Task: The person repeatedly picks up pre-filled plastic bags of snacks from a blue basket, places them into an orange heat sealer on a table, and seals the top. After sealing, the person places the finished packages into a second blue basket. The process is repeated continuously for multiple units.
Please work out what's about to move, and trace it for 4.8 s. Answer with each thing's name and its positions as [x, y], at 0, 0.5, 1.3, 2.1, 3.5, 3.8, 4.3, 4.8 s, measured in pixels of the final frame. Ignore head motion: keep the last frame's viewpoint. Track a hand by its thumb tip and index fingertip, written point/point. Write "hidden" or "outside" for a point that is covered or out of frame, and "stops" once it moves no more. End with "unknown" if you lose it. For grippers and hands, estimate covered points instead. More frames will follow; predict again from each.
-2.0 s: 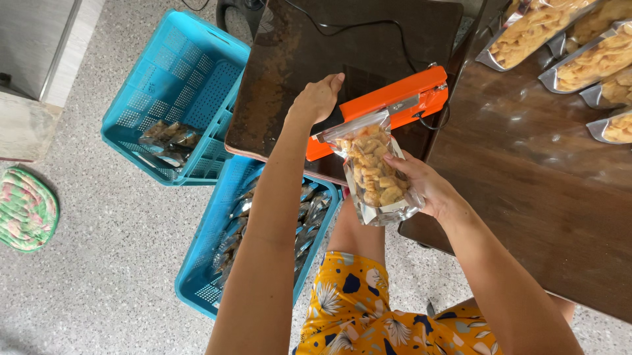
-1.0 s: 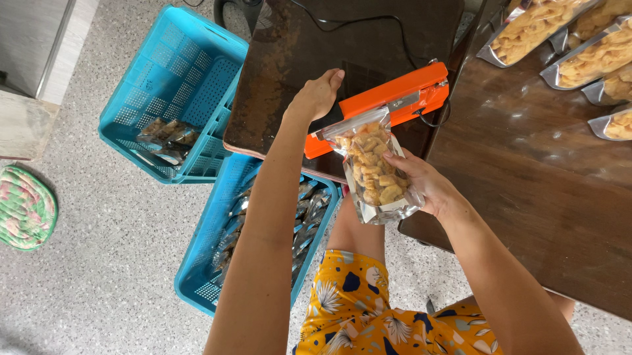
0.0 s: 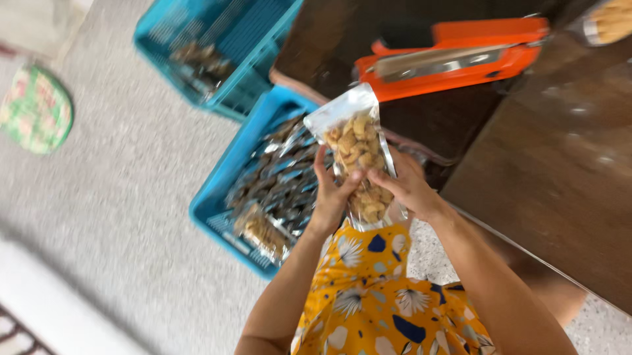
clear snack pouch: [357, 160] [269, 209] [262, 216] hidden hidden hidden hidden hidden
clear snack pouch: outside outside outside outside [500, 114] [504, 100] [506, 104] [486, 111]
left hand: [356, 173]/[322, 150] [280, 206]/[251, 210] [277, 213]/[251, 209] outside [431, 1]/[411, 6] [432, 7]/[412, 17] [429, 14]/[407, 29] [427, 17]/[410, 36]
right hand: [373, 171]/[367, 149] [370, 181]/[369, 162] [566, 161]/[570, 136] outside [474, 121]/[452, 117] [477, 113]/[453, 111] [480, 116]/[458, 108] [473, 125]/[451, 113]

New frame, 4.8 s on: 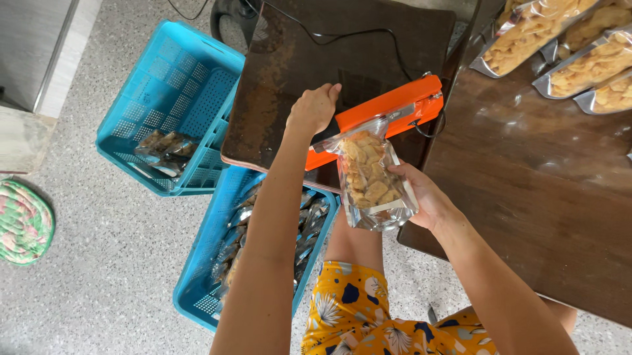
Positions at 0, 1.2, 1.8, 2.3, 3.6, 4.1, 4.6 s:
clear snack pouch: [369, 175] [373, 174] [362, 180] [289, 226] [273, 262] [302, 267] [302, 267]
clear snack pouch: hidden hidden hidden hidden hidden outside [486, 214]
left hand: [337, 84]/[331, 97] [341, 83]/[336, 96] [312, 82]/[302, 61] [296, 238]/[274, 230] [257, 236]/[235, 236] [597, 209]/[629, 159] [470, 145]/[466, 150]
right hand: [391, 168]/[375, 158] [391, 163]/[380, 156] [373, 185]/[369, 166] [312, 231]/[320, 202] outside outside [528, 235]/[513, 164]

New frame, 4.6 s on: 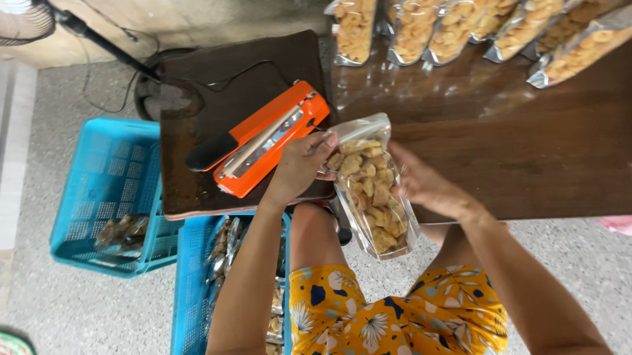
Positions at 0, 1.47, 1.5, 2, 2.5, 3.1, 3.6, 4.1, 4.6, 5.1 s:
orange heat sealer: [265, 138] [284, 130] [284, 130] [292, 130] [294, 129] [293, 130] [294, 130] [264, 139] stops
clear snack pouch: [370, 187] [271, 179] [271, 179] [277, 179] [275, 179] [274, 179] [277, 179] [275, 203] [250, 262] [254, 260]
left hand: [332, 137]/[340, 141] [234, 110]/[231, 125] [235, 110]/[231, 125] [242, 111]/[245, 121] [246, 110]/[250, 121] [245, 111]/[250, 122] [245, 112]/[250, 119] [211, 151]/[201, 136] [267, 262]/[253, 266] [267, 249]/[244, 267]
right hand: [394, 193]/[384, 140] [287, 162]/[281, 167] [288, 161]/[282, 167] [294, 165]/[290, 167] [293, 165]/[288, 166] [292, 164]/[288, 167] [294, 165]/[292, 168] [292, 200]/[295, 188] [271, 253]/[276, 225] [410, 204]/[408, 185]

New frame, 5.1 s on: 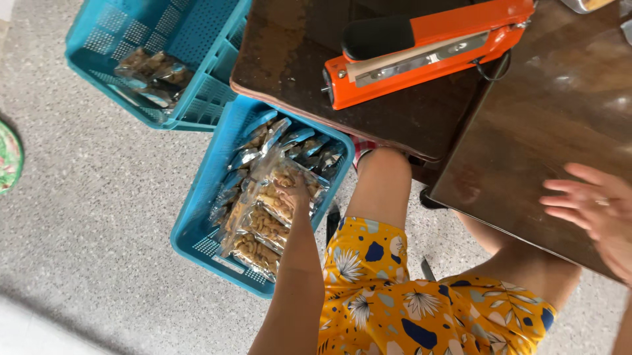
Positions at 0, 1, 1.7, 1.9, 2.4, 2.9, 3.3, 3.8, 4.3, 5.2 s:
orange heat sealer: [430, 51] [430, 51] [430, 51] [430, 51] [440, 44] [431, 45] [430, 44] [435, 48] stops
clear snack pouch: [294, 179] [335, 202] stops
clear snack pouch: hidden hidden outside outside outside [601, 110] [564, 105] [528, 120] [506, 122] [508, 119]
left hand: [302, 170]/[270, 179] [289, 166]/[268, 158] outside [593, 100]/[574, 97] outside outside outside/[361, 12] outside/[373, 13] outside/[375, 15] outside/[372, 18]
right hand: [556, 199]/[549, 174] outside outside outside [514, 157]/[477, 136] [462, 102]/[427, 99] [464, 98]/[431, 95] [464, 108]/[436, 95] stops

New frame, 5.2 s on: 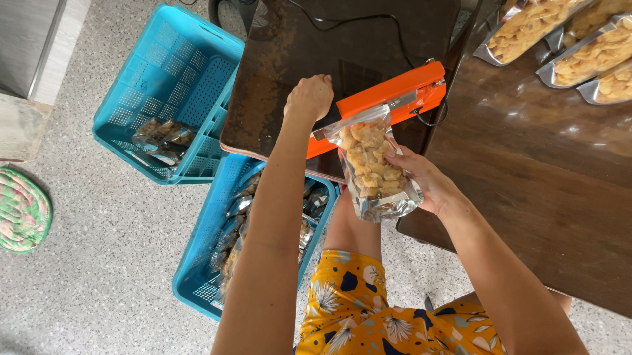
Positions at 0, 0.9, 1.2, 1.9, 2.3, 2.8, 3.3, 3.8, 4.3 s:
orange heat sealer: [377, 106] [361, 98] stops
clear snack pouch: [373, 164] [347, 191] [282, 231] [274, 190] [297, 191] stops
clear snack pouch: hidden hidden hidden hidden hidden hidden hidden [616, 183] [436, 174]
left hand: [326, 75]/[326, 86] [294, 130]/[279, 111] [309, 217]/[291, 206] [290, 182]/[267, 193] [283, 206]/[263, 218] [271, 213]/[247, 224] [356, 157]/[347, 149] [615, 203]/outside [398, 116]/[405, 116]
right hand: [389, 153]/[376, 142] [371, 183]/[367, 169] [327, 209]/[322, 194] [410, 196]/[405, 188] [434, 182]/[428, 173] outside outside outside [449, 206]/[447, 157]

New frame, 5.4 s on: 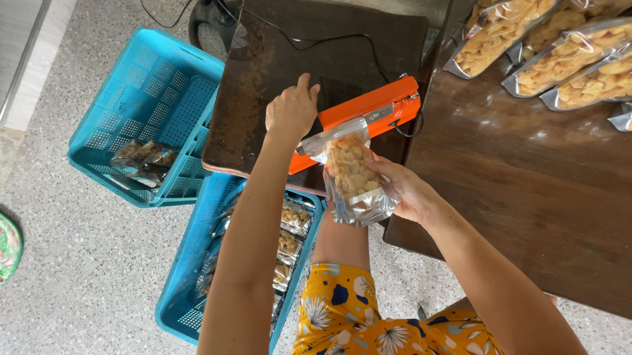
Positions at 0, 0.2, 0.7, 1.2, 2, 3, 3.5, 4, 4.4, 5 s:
orange heat sealer: [357, 118] [358, 118] [360, 119] [362, 119] [361, 117] [335, 113] stops
clear snack pouch: [354, 173] [354, 172] [356, 175] [356, 176] [356, 175] [372, 215] [279, 249] [212, 285] [201, 283] hidden
left hand: [316, 88]/[304, 78] [315, 88]/[305, 79] [315, 91]/[313, 91] [315, 91]/[315, 92] [322, 91]/[319, 90] [341, 231]/[380, 188] [301, 272]/[268, 239] [228, 273]/[203, 299] [221, 267]/[187, 299] [342, 178]/[334, 165]
right hand: [368, 160]/[355, 149] [367, 159]/[351, 149] [369, 164]/[354, 151] [370, 165]/[356, 154] [372, 166]/[357, 157] [379, 210]/[372, 193] [321, 199]/[313, 196] [350, 199]/[352, 186] [456, 157]/[450, 145] outside

